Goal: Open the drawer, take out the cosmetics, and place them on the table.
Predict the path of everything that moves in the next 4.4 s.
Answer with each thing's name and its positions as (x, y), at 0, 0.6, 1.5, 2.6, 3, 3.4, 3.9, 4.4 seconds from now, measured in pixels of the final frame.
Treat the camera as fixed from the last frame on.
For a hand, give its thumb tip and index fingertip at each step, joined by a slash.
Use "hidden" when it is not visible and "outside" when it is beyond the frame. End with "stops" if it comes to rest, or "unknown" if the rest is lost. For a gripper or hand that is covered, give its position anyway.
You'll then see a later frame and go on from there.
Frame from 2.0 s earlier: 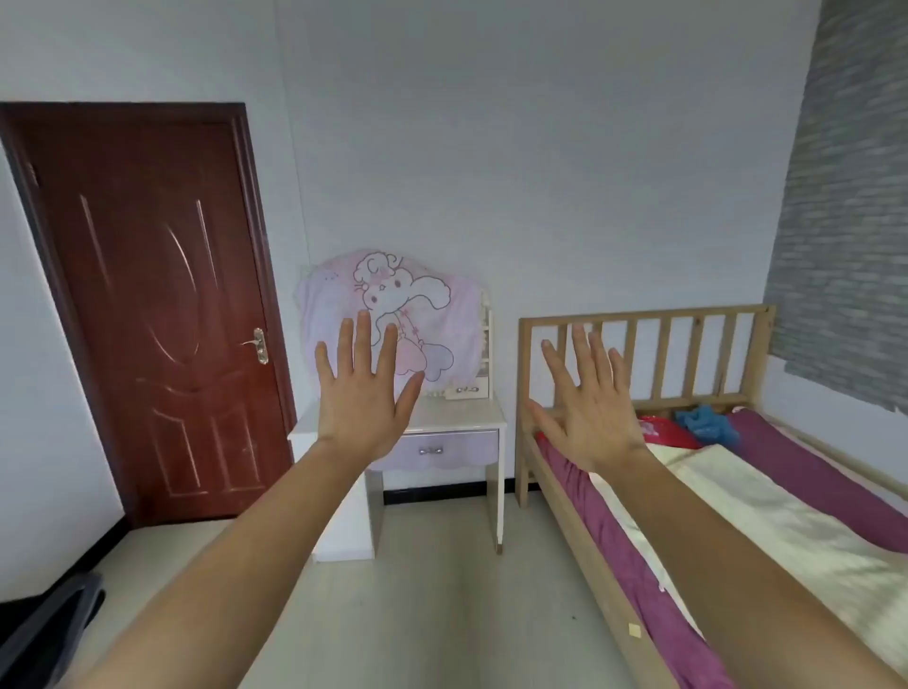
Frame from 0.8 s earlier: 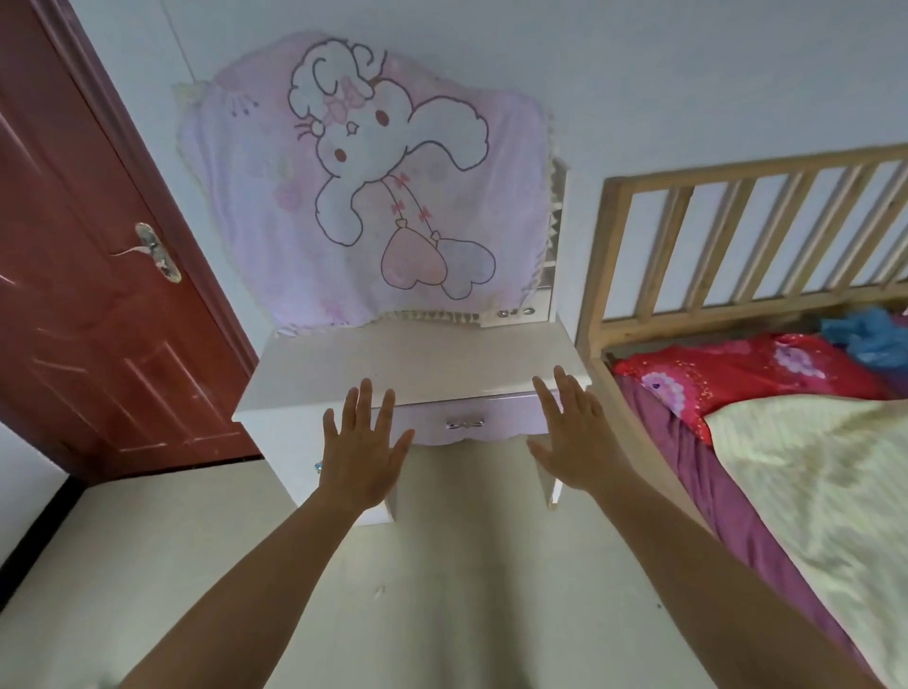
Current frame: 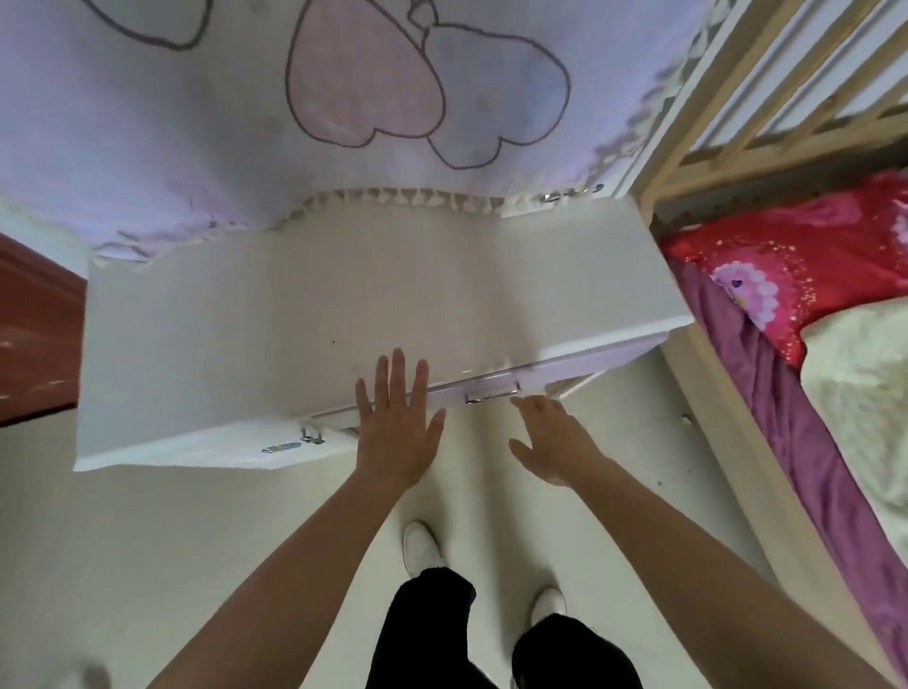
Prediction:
wooden drawer with lilac front: (497, 384) (517, 379) (513, 410) (512, 430) stops
peach contour palette: hidden hidden (409, 415) (409, 415) (409, 415) (409, 415) (418, 417) (433, 442)
dark nine-shade eyeshadow palette: hidden hidden (405, 451) (405, 451) (387, 435) (386, 432) hidden hidden
false eyelash tray: hidden hidden (493, 429) (493, 429) (475, 412) (477, 415) (486, 420) (500, 441)
left hand: (439, 410)/(416, 368) (430, 419)/(405, 367) (440, 473)/(424, 470) (393, 481)/(372, 469) (397, 473)/(381, 437) (399, 449)/(374, 414) (410, 444)/(411, 401) (429, 466)/(419, 436)
right hand: (514, 438)/(517, 395) (473, 426)/(478, 400) (487, 486)/(497, 471) (518, 472)/(519, 465) (473, 438)/(458, 389) (489, 434)/(472, 396) (486, 446)/(476, 409) (502, 443)/(482, 429)

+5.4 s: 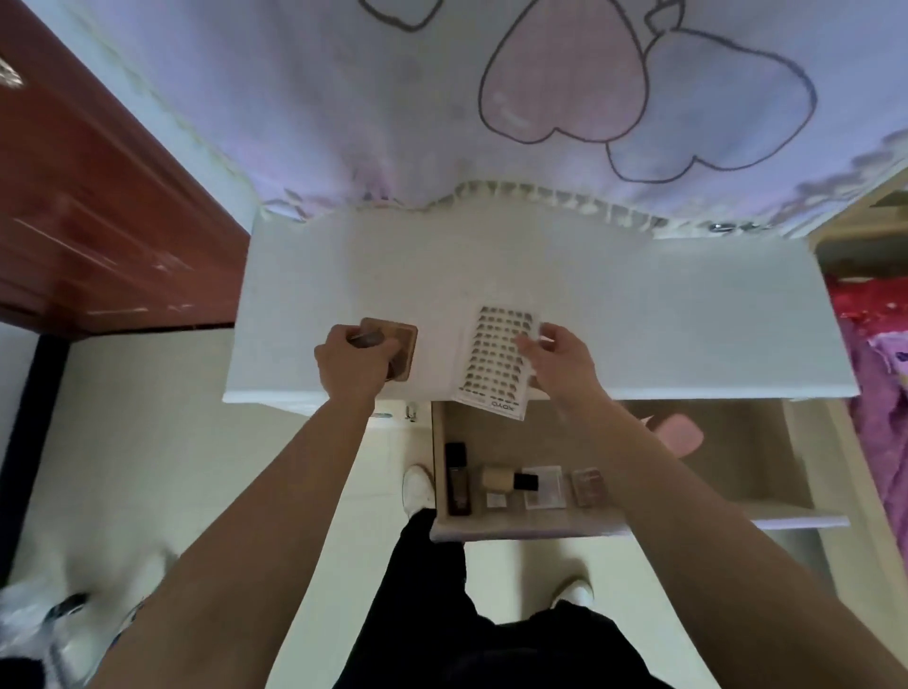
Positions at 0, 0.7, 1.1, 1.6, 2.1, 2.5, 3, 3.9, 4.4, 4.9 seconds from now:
peach contour palette: (392, 348) (314, 241) (303, 237) (304, 246) stops
dark nine-shade eyeshadow palette: (369, 338) (299, 231) (301, 242) (307, 288) (300, 297) stops
false eyelash tray: (497, 361) (380, 242) (372, 237) (372, 246) stops
pale clear eyeshadow palette: (543, 486) (543, 486) (543, 486) (543, 486) (543, 486) (543, 486) (551, 482) (506, 421) (352, 336) (356, 301)
reddish four-shade palette: (589, 487) hidden hidden hidden hidden (581, 476) (591, 483) (564, 427) (428, 318) (395, 294)
left hand: (396, 343)/(368, 331) (324, 232)/(293, 231) (323, 250)/(266, 222) (329, 281)/(281, 268) (422, 364)/(403, 356) (499, 491)/(477, 462) (549, 495)/(540, 458) (491, 404)/(487, 404) (332, 340)/(325, 332) (350, 308)/(343, 305)
right hand: (520, 337)/(526, 331) (407, 238)/(422, 223) (394, 228)/(413, 228) (405, 269)/(422, 257) (512, 370)/(510, 360) (580, 471)/(579, 471) (600, 496)/(598, 469) (575, 426)/(575, 426) (439, 325)/(440, 315) (398, 306)/(402, 294)

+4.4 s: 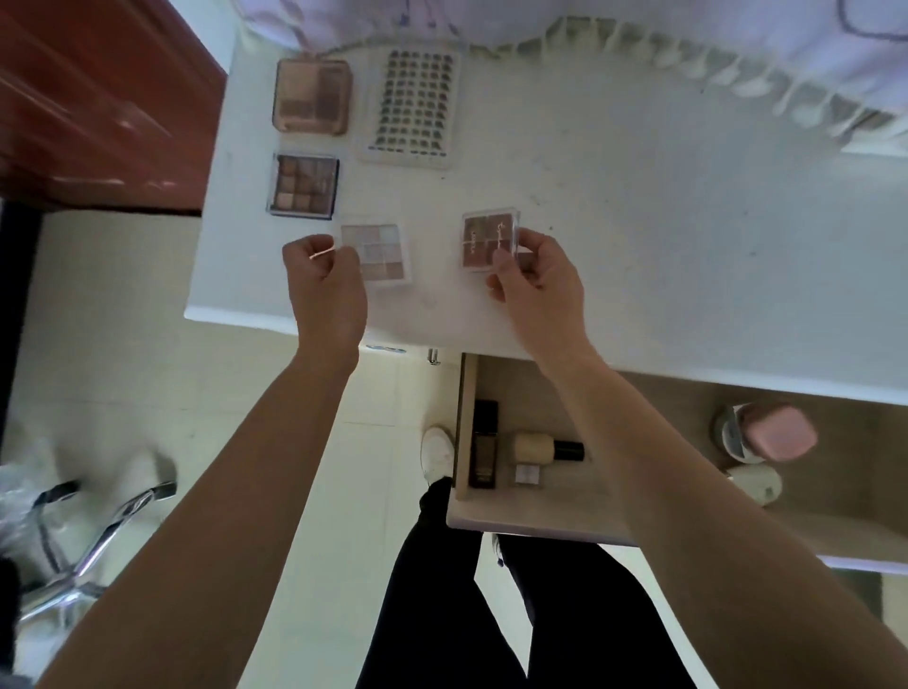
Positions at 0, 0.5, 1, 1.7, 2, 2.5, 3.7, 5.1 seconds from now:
pale clear eyeshadow palette: (373, 251) (383, 199) stops
reddish four-shade palette: (488, 239) (440, 195) stops
tall dark foundation bottle: (484, 443) (484, 443) (484, 443) (491, 426) (499, 428) (522, 433) (470, 199) (479, 30)
beige foundation bottle with black cap: (546, 449) (546, 449) (546, 449) (546, 449) (567, 452) (588, 433) (667, 276) (476, 91)
left hand: (344, 255)/(334, 241) (373, 208)/(362, 202) (408, 277)/(400, 273) (485, 462)/(497, 393) (490, 462)/(505, 420) (528, 449)/(524, 413) (497, 216)/(469, 148) (435, 90)/(432, 60)
right hand: (504, 251)/(507, 236) (445, 215)/(451, 195) (502, 291)/(511, 266) (574, 473)/(566, 446) (596, 475)/(591, 451) (601, 441)/(608, 431) (658, 284)/(657, 258) (608, 243)/(626, 214)

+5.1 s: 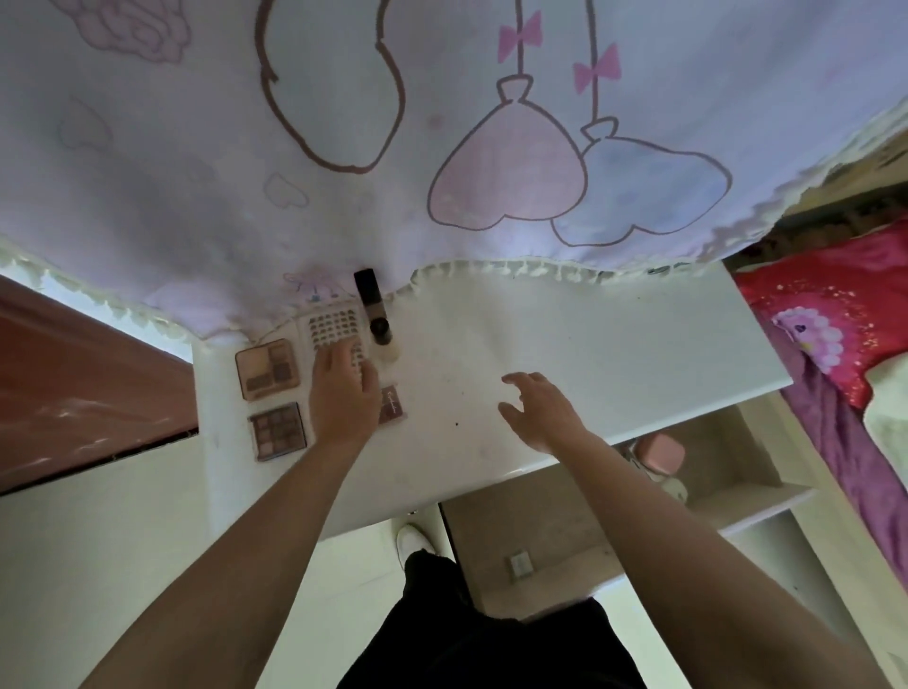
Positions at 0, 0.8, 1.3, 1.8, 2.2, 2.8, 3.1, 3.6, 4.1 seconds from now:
pink rounded compact: (660, 453) (660, 453) (701, 461) (690, 469) (688, 470) (689, 463) (665, 469) (641, 506) (631, 467)
square mirrored compact: (641, 459) (641, 459) (649, 449) (646, 466) (641, 506) (632, 511) (622, 516) (582, 518) (546, 483)
white oval cosmetic bottle: (672, 490) (672, 490) (672, 490) (672, 490) (672, 490) (672, 490) (672, 490) (666, 496) (642, 491)
left hand: (367, 362)/(357, 344) (598, 520)/(583, 494) (662, 461)/(627, 433) (681, 485)/(630, 459) (651, 521)/(634, 492) (638, 525)/(628, 502) (632, 533)/(621, 513) (602, 529)/(581, 515) (571, 481)/(543, 473)
right hand: (502, 402)/(505, 376) (670, 490)/(681, 441) (698, 485)/(722, 450) (696, 490)/(715, 457) (700, 483)/(707, 467) (695, 468)/(713, 464) (677, 479)/(678, 472) (661, 513)/(660, 505) (648, 484)/(638, 462)

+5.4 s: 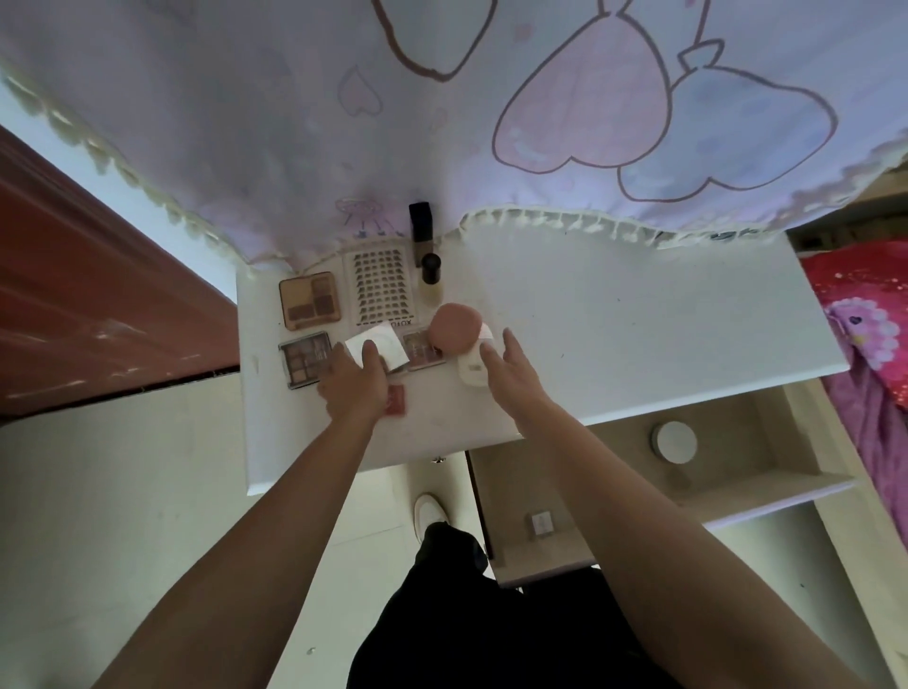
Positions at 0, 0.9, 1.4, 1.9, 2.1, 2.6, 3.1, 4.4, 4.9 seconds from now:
wooden drawer with lilac front: (653, 480) (653, 480) (653, 480) (653, 480) (653, 480) (653, 480) (653, 480) (658, 466) (652, 454)
round white powder jar: (674, 442) (672, 439) (644, 482) (637, 457) (622, 442) (484, 406) (418, 398) stops
tiny clear square eyeshadow case: (541, 523) hidden hidden (572, 463) (539, 457) (363, 414) (321, 410) (347, 409) (347, 409)
left hand: (369, 340)/(350, 346) (564, 511)/(527, 499) (590, 492)/(576, 480) (557, 461)/(560, 453) (519, 456)/(521, 443) (348, 421)/(341, 407) (326, 422)/(304, 409) (637, 545)/(632, 537) (619, 522)/(616, 505)
right hand: (488, 341)/(506, 326) (654, 458)/(677, 408) (647, 500)/(639, 460) (639, 459)/(636, 459) (620, 446)/(622, 432) (469, 431)/(495, 370) (431, 423)/(437, 378) (758, 516)/(730, 514) (734, 495)/(716, 488)

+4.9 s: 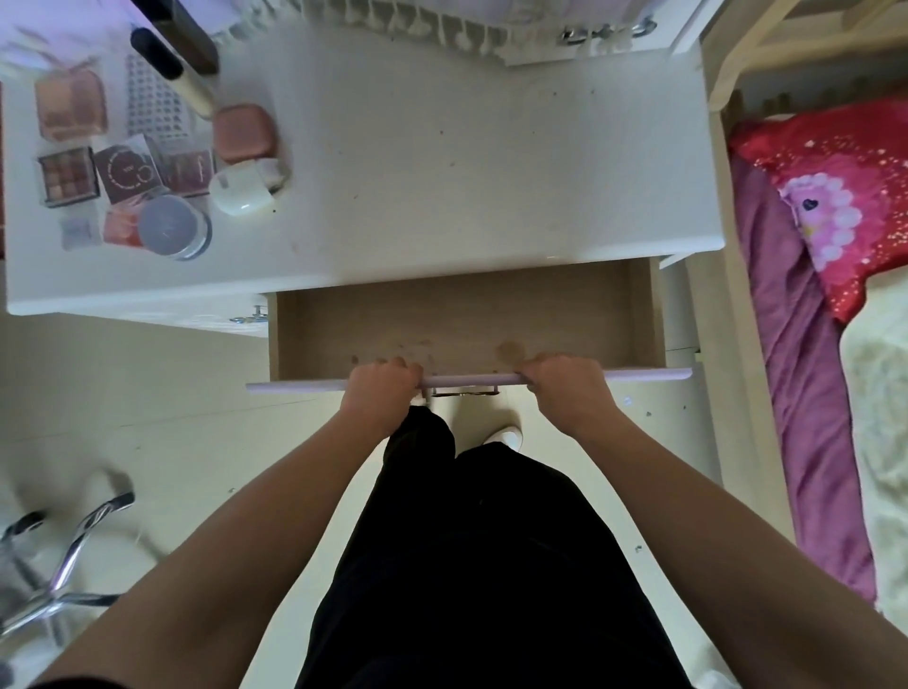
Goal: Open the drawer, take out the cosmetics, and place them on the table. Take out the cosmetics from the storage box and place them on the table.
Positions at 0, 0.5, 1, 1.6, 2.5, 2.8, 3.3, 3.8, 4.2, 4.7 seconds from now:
wooden drawer with lilac front: (468, 327) (466, 328) (473, 342) (465, 308) (468, 272) (471, 288) (471, 288) (471, 288) hidden hidden
left hand: (407, 390)/(412, 374) (399, 397)/(412, 376) (417, 412)/(429, 396) (407, 341)/(414, 290) (396, 278)/(408, 234) (393, 275)/(416, 228) outside unknown
right hand: (537, 377)/(523, 368) (550, 393)/(529, 376) (569, 423)/(547, 407) (548, 336)/(540, 290) (545, 278)/(530, 232) (547, 278)/(528, 232) outside unknown

